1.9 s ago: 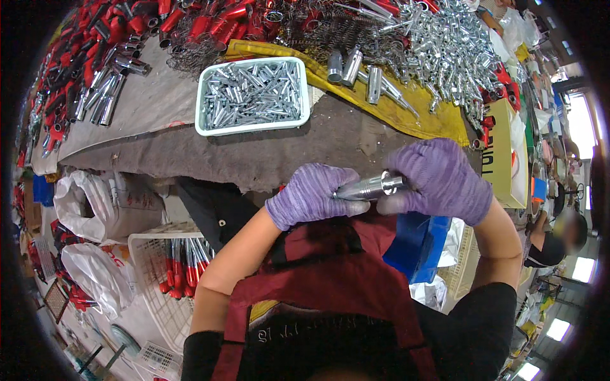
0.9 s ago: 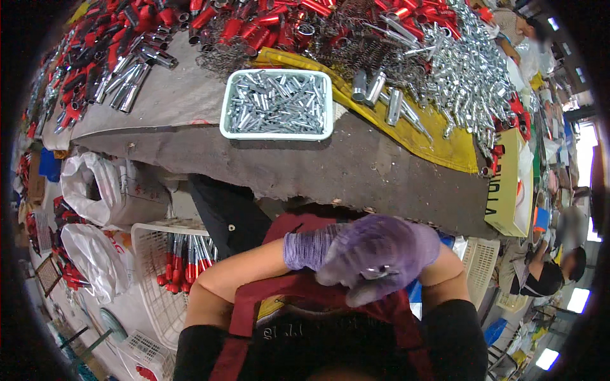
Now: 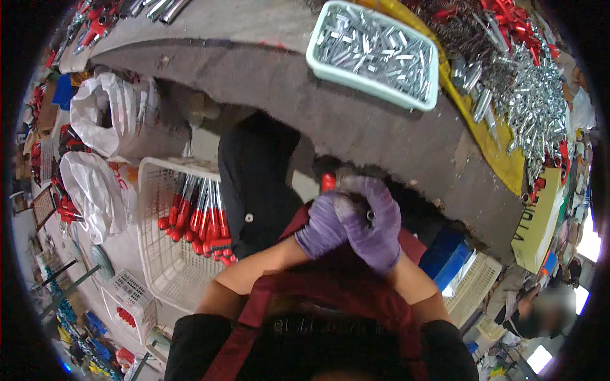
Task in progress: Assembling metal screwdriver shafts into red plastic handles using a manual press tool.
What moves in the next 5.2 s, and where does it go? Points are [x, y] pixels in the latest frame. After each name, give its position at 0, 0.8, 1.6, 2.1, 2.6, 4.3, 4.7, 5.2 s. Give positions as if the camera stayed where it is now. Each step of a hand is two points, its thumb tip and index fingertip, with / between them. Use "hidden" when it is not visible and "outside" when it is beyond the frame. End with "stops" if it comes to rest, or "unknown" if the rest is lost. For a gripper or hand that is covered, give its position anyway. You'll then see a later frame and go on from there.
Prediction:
chrome tool with red pistol grip: [343, 198] [323, 196] [353, 193] [353, 192] [346, 184] [365, 204] [278, 216] [203, 249]
left hand: [363, 212]/[364, 203] [332, 179]/[335, 185] [351, 213]/[359, 203] [352, 207]/[359, 200] [384, 215]/[385, 197] [315, 146]/[321, 150] [196, 169]/[216, 164] [206, 244]/[199, 235]
right hand: [338, 203]/[346, 185] [323, 222]/[337, 172] [360, 215]/[368, 195] [361, 215]/[368, 195] [354, 198]/[348, 188] [389, 242]/[392, 219] [345, 234]/[326, 224] [334, 236]/[327, 227]

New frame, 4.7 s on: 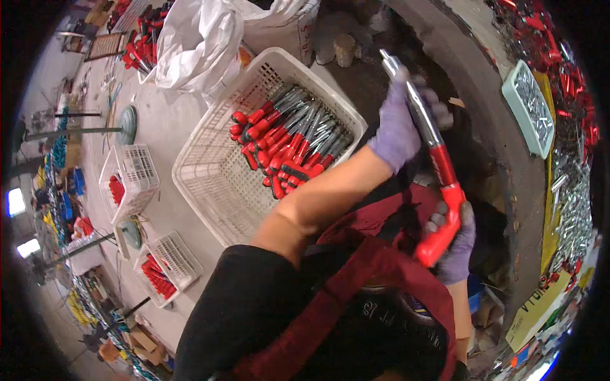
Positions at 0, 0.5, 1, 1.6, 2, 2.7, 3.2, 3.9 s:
chrome tool with red pistol grip: [437, 157] [273, 161] [253, 111] [261, 110] hidden hidden hidden hidden
short chrome sleeve: [557, 181] [557, 181] [557, 181] [557, 181] [558, 186] [529, 176] [527, 176] [522, 230]
stepped steel rod: hidden hidden hidden hidden hidden [547, 173] [555, 209] [521, 237]
left hand: [407, 74]/[421, 84] [284, 156]/[276, 146] [270, 106]/[266, 98] [283, 113]/[274, 98] [431, 142]/[437, 130] [529, 181]/[532, 157] [531, 185]/[531, 171] [513, 246]/[533, 234]
right hand: [470, 204]/[447, 193] [448, 206]/[437, 199] [448, 214]/[441, 209] [535, 202]/[536, 198] [552, 184]/[562, 187] [541, 187]/[547, 183] [551, 221]/[545, 214] [524, 241]/[512, 234]

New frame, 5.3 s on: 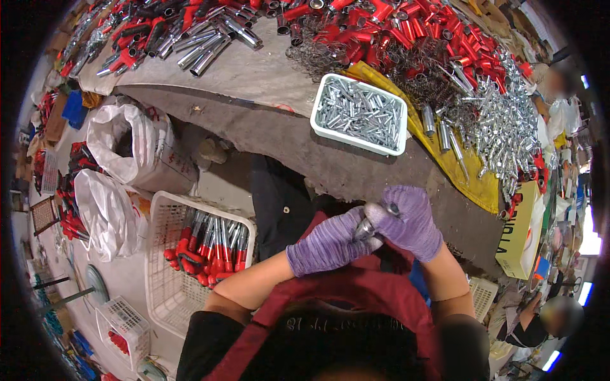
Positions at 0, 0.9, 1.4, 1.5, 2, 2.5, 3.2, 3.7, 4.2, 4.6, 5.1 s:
short chrome sleeve: [367, 227] [311, 152] [259, 140] [251, 137] [247, 150] [318, 174] [342, 195] [328, 189] [338, 190] hidden hidden
stepped steel rod: [389, 210] hidden hidden hidden [251, 198] [300, 218] [316, 234] [305, 230] [314, 228] [331, 249] hidden
long chrome tube: [242, 32] [242, 32] [242, 32] [242, 32] [261, 49] [515, 269] [520, 307] [510, 305] [414, 166] [370, 199] [359, 209]
left hand: [379, 245]/[378, 221] [318, 179]/[322, 174] [266, 168]/[266, 148] [256, 163]/[261, 151] [245, 180]/[256, 166] [301, 201]/[307, 187] [320, 217]/[327, 201] [308, 209]/[315, 197] [312, 207]/[322, 198] [327, 205]/[347, 215] [355, 225]/[360, 201]
right hand: [363, 214]/[388, 215] [391, 81]/[404, 64] [261, 100]/[260, 83] [248, 57]/[256, 43] [304, 51]/[292, 46] [511, 257]/[523, 216] [496, 278]/[514, 242] [464, 265]/[486, 221] [449, 154]/[450, 139] [396, 154]/[386, 159] [365, 175]/[362, 171]

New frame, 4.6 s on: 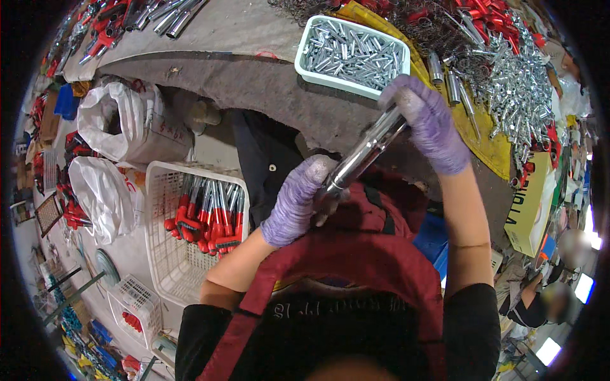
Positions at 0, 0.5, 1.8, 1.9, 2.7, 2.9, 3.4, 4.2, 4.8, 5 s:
long chrome tube: [367, 150] [356, 163] [324, 140] [326, 140] [334, 196] [335, 200] [338, 187] [316, 177] [372, 175] [371, 152]
red metal sleeve: hidden hidden hidden hidden hidden hidden hidden [378, 21] [411, 142] [402, 138]
left hand: [317, 158]/[343, 170] [351, 183]/[358, 155] [330, 159]/[330, 148] [331, 158]/[331, 147] [337, 210]/[336, 189] [341, 219]/[334, 192] [333, 206]/[339, 198] [312, 195]/[318, 188] [373, 195]/[372, 173] [393, 169]/[388, 126]
right hand: [397, 98]/[386, 104] [361, 123]/[359, 120] [338, 154]/[340, 140] [338, 159]/[339, 142] [337, 206]/[332, 187] [334, 213]/[331, 197] outside [382, 24]/[394, 11] [413, 150]/[420, 112] [422, 145]/[425, 105]

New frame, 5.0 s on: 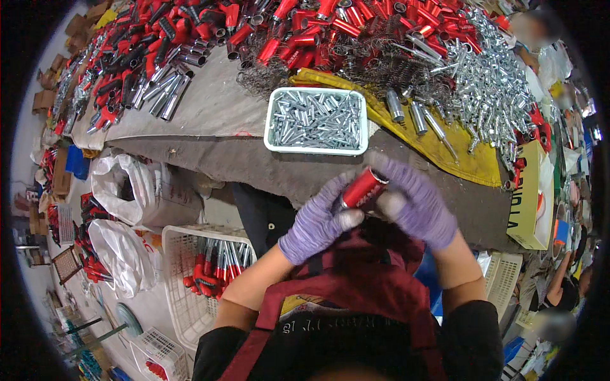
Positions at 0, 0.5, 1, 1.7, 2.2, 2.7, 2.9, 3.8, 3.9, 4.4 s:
long chrome tube: [338, 206] [337, 175] [330, 163] [328, 162] [328, 163] [239, 149] [240, 152] [287, 159] [301, 160] [371, 170]
red metal sleeve: [363, 189] [370, 167] [358, 147] [354, 143] [355, 141] [248, 121] [247, 127] [318, 145] [333, 149] [403, 166]
dark coil spring: hidden hidden [404, 48] [411, 44] [358, 120] [252, 104] [254, 99] [357, 133] [374, 139] hidden
red pistol-grip handle: hidden hidden hidden hidden hidden [188, 27] [206, 17] [408, 111] [408, 130] [451, 183]
left hand: [362, 216]/[354, 178] [364, 192]/[356, 150] [353, 176]/[344, 137] [352, 175]/[342, 136] [350, 174]/[340, 134] [268, 148]/[246, 123] [256, 146]/[243, 126] [306, 166]/[294, 140] [314, 169]/[304, 142] [373, 183]/[371, 163]
right hand: [379, 192]/[375, 155] [377, 83]/[376, 72] [412, 50]/[411, 45] [429, 38]/[417, 34] [370, 115]/[366, 100] [239, 36]/[224, 23] [220, 12]/[204, 10] [435, 157]/[434, 94] [435, 174]/[432, 109] [450, 188]/[453, 158]

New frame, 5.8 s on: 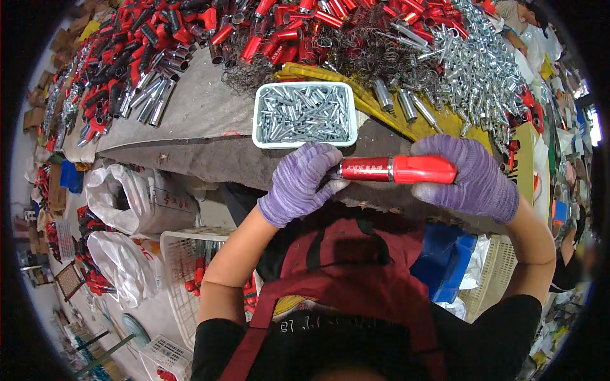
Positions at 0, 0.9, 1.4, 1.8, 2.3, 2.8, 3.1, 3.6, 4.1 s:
long chrome tube: [333, 171] [328, 179] [333, 181] [354, 177] [358, 178] [359, 175] [363, 175] [366, 182] [363, 184]
red metal sleeve: [365, 170] [357, 182] [364, 180] [385, 177] [389, 177] [391, 175] [391, 170] [395, 179] [394, 182]
red pistol-grip handle: [424, 170] [412, 197] [420, 185] [439, 182] [440, 179] [441, 185] [439, 159] [446, 172] [450, 185]
left hand: [344, 185]/[340, 158] [337, 190]/[334, 168] [347, 195]/[346, 163] [371, 188]/[364, 156] [370, 193]/[366, 163] [371, 194]/[368, 161] [379, 189]/[366, 157] [368, 189]/[364, 168] [364, 185]/[363, 165]
right hand: [420, 195]/[417, 152] [406, 218]/[399, 183] [417, 206]/[415, 167] [435, 206]/[432, 167] [435, 197]/[435, 163] [447, 204]/[439, 168] [441, 190]/[438, 150] [442, 201]/[440, 164] [440, 203]/[440, 171]

